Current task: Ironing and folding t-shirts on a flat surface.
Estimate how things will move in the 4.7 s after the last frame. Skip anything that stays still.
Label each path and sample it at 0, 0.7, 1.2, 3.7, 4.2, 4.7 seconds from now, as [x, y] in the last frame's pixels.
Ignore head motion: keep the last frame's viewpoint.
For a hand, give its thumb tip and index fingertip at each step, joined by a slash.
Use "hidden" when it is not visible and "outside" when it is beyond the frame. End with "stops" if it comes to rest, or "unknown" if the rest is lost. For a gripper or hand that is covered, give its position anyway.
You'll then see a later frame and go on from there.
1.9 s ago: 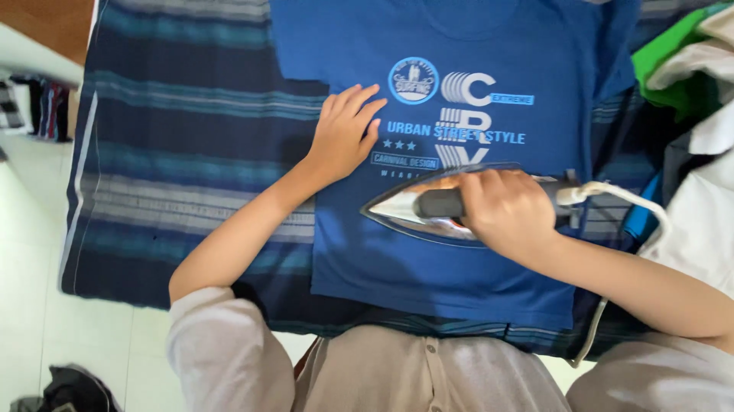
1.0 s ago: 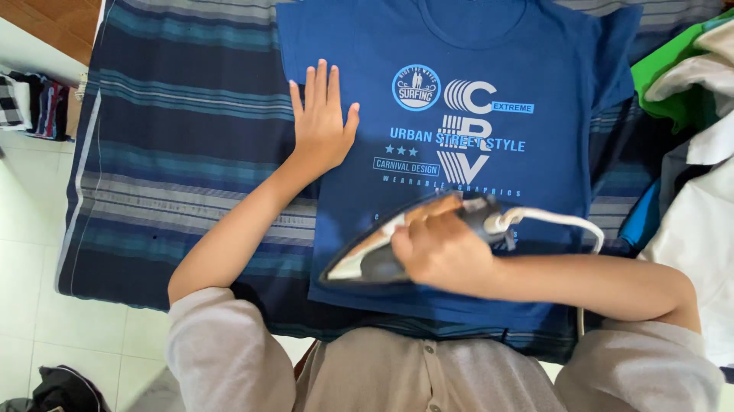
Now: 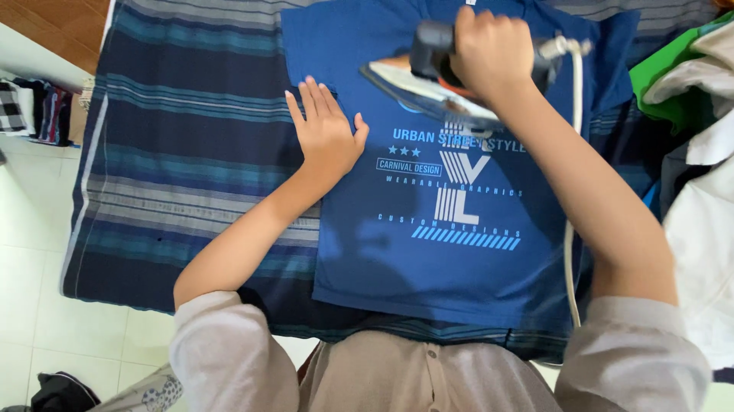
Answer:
grey and chrome clothes iron: [450, 78] [400, 47] [470, 60] [483, 69] stops
white iron power cord: [576, 126] [576, 126] [576, 126] hidden [689, 123] [639, 139]
left hand: [357, 119]/[320, 84] [359, 120]/[319, 89] [359, 118]/[317, 90] [660, 247]/[609, 239] [675, 143]/[674, 157] [612, 159]/[612, 140]
right hand: [467, 44]/[474, 37] [406, 5]/outside [477, 29]/[494, 6] unknown

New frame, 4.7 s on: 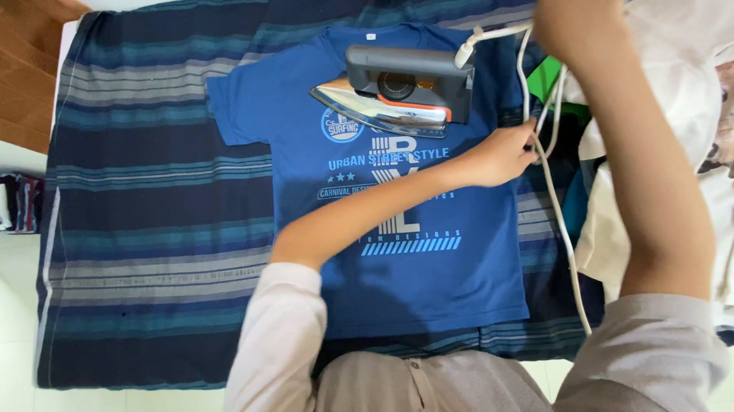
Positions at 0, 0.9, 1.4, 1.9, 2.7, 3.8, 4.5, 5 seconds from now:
grey and chrome clothes iron: [396, 92] [393, 130] [401, 127] [420, 119] [418, 113] [441, 99] [439, 92] [439, 73]
white iron power cord: [539, 132] [500, 98] stops
left hand: [535, 152]/[533, 136] [269, 70]/[282, 72] [284, 98]/[282, 77] [290, 106]/[267, 81] [290, 105]/[276, 81] [300, 107]/[282, 88] [302, 106]/[278, 87] [301, 118]/[285, 96]
right hand: [542, 4]/[548, 10] [419, 118]/[424, 95] [398, 106]/[416, 93] [422, 98]/[436, 92] [419, 96]/[431, 88] [445, 66]/[454, 67] [448, 54]/[454, 56] [453, 46]/[451, 38]

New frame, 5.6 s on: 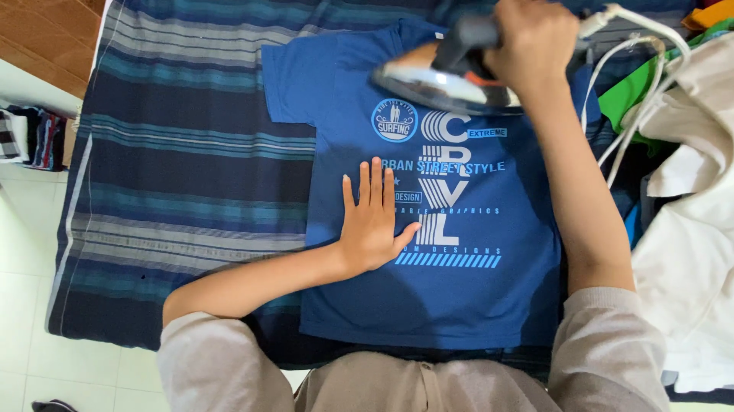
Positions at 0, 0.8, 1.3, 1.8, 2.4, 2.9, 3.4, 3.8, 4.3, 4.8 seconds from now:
grey and chrome clothes iron: [470, 69] [417, 196] [448, 201] [465, 235] [493, 253] [509, 247] [515, 233] [520, 228] [514, 247] [523, 114]
left hand: [416, 227]/[386, 172] [373, 93]/[361, 56] [372, 85]/[341, 45] [366, 82]/[339, 49] [399, 210]/[381, 158] stops
right hand: [507, 44]/[507, 30] [407, 182]/[416, 178] [443, 192]/[445, 185] [467, 229]/[473, 221] [521, 283]/[510, 265] [545, 279]/[499, 270] [555, 246]/[524, 245] [562, 248]/[523, 245] [552, 267]/[521, 261] [552, 103]/[533, 102]

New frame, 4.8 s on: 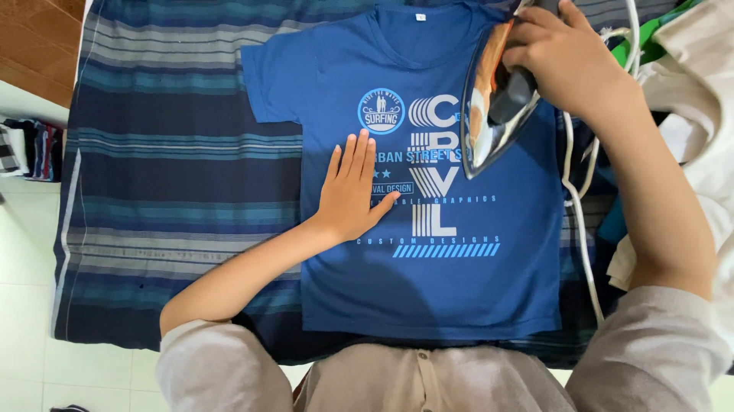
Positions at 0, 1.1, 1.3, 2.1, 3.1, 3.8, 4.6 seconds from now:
grey and chrome clothes iron: [505, 86] [473, 89] [460, 104] [350, 92] [357, 71] [404, 76] [473, 55]
left hand: [394, 194]/[368, 141] [393, 195]/[340, 146] [394, 195]/[337, 147] [392, 192]/[340, 157] [391, 191]/[339, 155] [392, 192]/[342, 146] [389, 191]/[344, 141]
right hand: [532, 71]/[513, 72] [504, 60]/[497, 51] [478, 83]/[480, 67] [339, 62]/[347, 36] [342, 41]/[340, 9] [389, 50]/[406, 15] [467, 37]/[497, 9]

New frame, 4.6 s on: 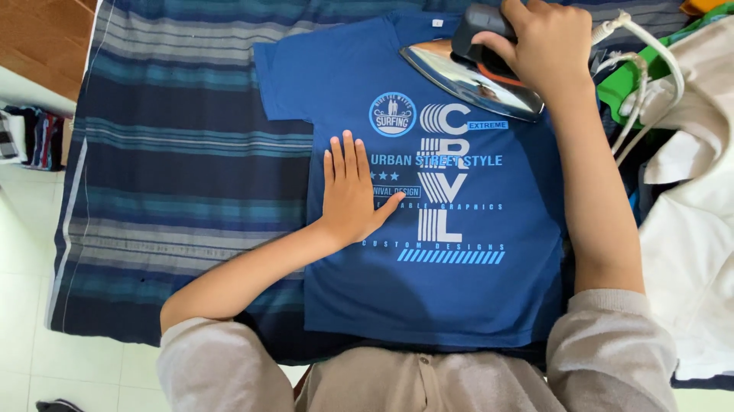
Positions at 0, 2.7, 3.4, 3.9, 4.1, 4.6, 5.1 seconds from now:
grey and chrome clothes iron: [487, 63] hidden [607, 74] stops
blue printed t-shirt: [434, 180] [398, 181] stops
left hand: [399, 195]/[356, 144] [448, 98]/[455, 53] [451, 103]/[475, 73] [457, 62]/[446, 59] [453, 67]/[446, 67] [429, 59]/[414, 46] [426, 69]/[414, 63]

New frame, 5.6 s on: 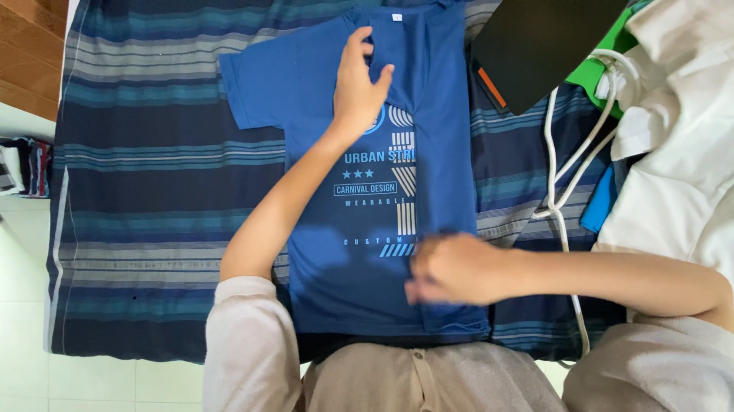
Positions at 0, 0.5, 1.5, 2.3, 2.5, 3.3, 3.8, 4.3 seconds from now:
blue printed t-shirt: [384, 177] [385, 177] [389, 179] [412, 170] [412, 169] [410, 170] [407, 114] [406, 116]
left hand: [390, 68]/[370, 33] [380, 83]/[355, 49] [295, 44]/[278, 39] [398, 115]/[393, 112] [379, 206]/[374, 198] [359, 282]/[378, 278] [357, 159]/[362, 164] [356, 215]/[351, 191]
right hand: [420, 298]/[434, 276] [406, 100]/[443, 53] [333, 279]/[304, 276] [443, 331]/[427, 296] [476, 337]/[468, 305] [485, 299]/[478, 294] [467, 158]/[474, 167] [457, 221]/[464, 164]

